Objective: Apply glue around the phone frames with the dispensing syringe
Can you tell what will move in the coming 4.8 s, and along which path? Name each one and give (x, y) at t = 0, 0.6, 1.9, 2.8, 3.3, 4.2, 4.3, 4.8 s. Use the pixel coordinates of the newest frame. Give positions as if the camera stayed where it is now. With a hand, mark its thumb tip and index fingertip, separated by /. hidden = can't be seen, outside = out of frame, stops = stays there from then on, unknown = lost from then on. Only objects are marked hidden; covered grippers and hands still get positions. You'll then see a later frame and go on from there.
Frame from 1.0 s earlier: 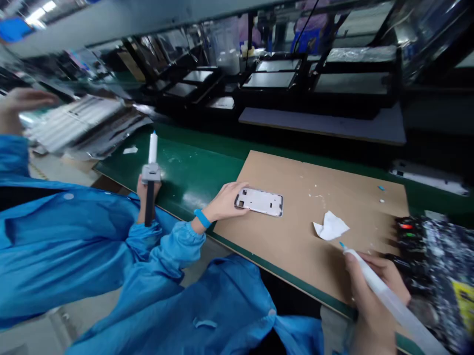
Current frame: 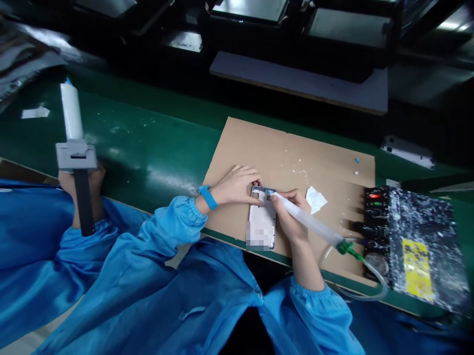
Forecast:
glue dispensing syringe: (313, 223) (302, 221) (302, 221) (304, 220) (304, 220) (308, 221) stops

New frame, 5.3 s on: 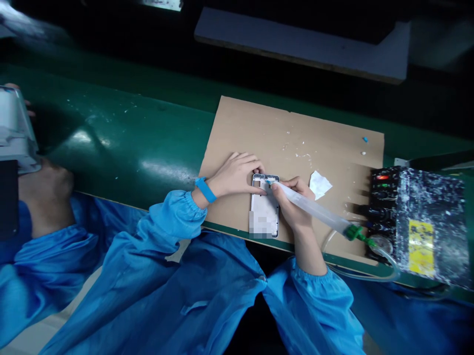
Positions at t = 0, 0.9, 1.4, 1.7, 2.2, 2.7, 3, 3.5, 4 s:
glue dispensing syringe: (315, 209) (312, 208) (311, 207) (309, 207) (310, 207) (309, 207) (320, 208) (327, 218) (322, 222)
white phone frame: (264, 205) (264, 205) (264, 205) (264, 205) (264, 206) (266, 207) (267, 206) (248, 109) (263, 71)
left hand: (267, 190)/(260, 176) (266, 190)/(260, 177) (266, 191)/(260, 176) (265, 191)/(261, 176) (265, 192)/(260, 177) (266, 192)/(261, 175) (267, 192)/(262, 175) (243, 133)/(236, 129) (245, 118)/(244, 103)
right hand: (273, 184)/(280, 190) (270, 184)/(277, 188) (269, 184)/(277, 186) (269, 184)/(277, 186) (270, 184)/(277, 188) (271, 183)/(276, 186) (278, 182)/(283, 184) (291, 184)/(294, 186) (289, 188)/(290, 188)

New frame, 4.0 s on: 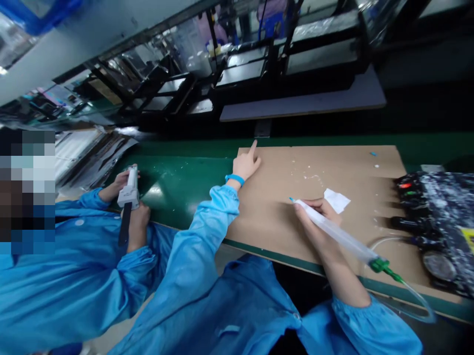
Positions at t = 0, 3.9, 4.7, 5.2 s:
glue dispensing syringe: (338, 234) hidden hidden (417, 260)
left hand: (256, 158)/(254, 149) (256, 167)/(255, 160) stops

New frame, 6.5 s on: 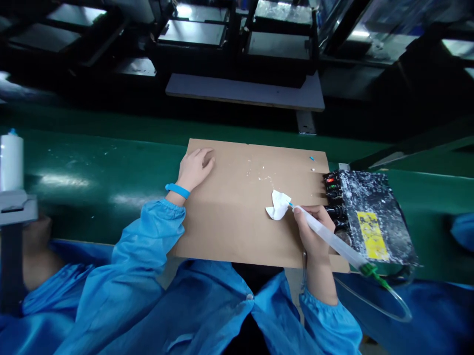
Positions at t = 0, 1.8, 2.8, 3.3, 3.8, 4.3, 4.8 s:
glue dispensing syringe: (332, 240) hidden (329, 244) (289, 237) (278, 235) stops
white phone frame: hidden (150, 155) (243, 223) (237, 237) stops
left hand: (212, 158)/(211, 150) (165, 158)/(137, 144) (241, 215)/(235, 188) (245, 230)/(246, 201) stops

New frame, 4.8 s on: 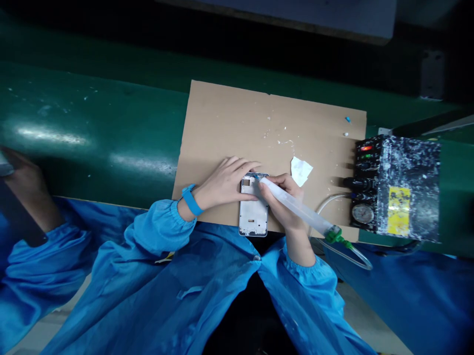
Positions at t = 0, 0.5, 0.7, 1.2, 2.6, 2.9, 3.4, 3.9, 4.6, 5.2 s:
glue dispensing syringe: (296, 206) (298, 207) (299, 207) (300, 207) (305, 207) stops

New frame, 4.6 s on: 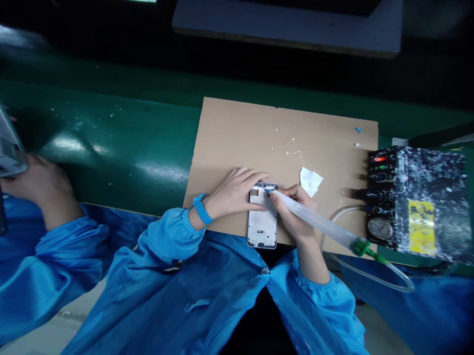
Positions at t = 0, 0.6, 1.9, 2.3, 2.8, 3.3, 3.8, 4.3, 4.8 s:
glue dispensing syringe: (319, 221) (318, 221) (313, 219) (313, 219) (315, 219) (320, 220) (337, 232) (390, 232) (377, 236)
white phone frame: (263, 215) (262, 217) (261, 216) (261, 216) (261, 216) (262, 217) (252, 129) (322, 48) (322, 48)
left hand: (267, 210)/(270, 179) (268, 210)/(271, 179) (268, 208)/(271, 180) (268, 209)/(271, 180) (269, 210)/(271, 179) (267, 209)/(271, 179) (244, 129)/(233, 99) (266, 172)/(265, 159) (291, 201)/(281, 201)
right hand: (271, 194)/(279, 200) (271, 194)/(278, 200) (270, 193)/(276, 196) (269, 194)/(276, 196) (270, 194)/(277, 198) (273, 194)/(280, 198) (295, 193)/(297, 195) (338, 190)/(338, 196) (325, 199)/(327, 207)

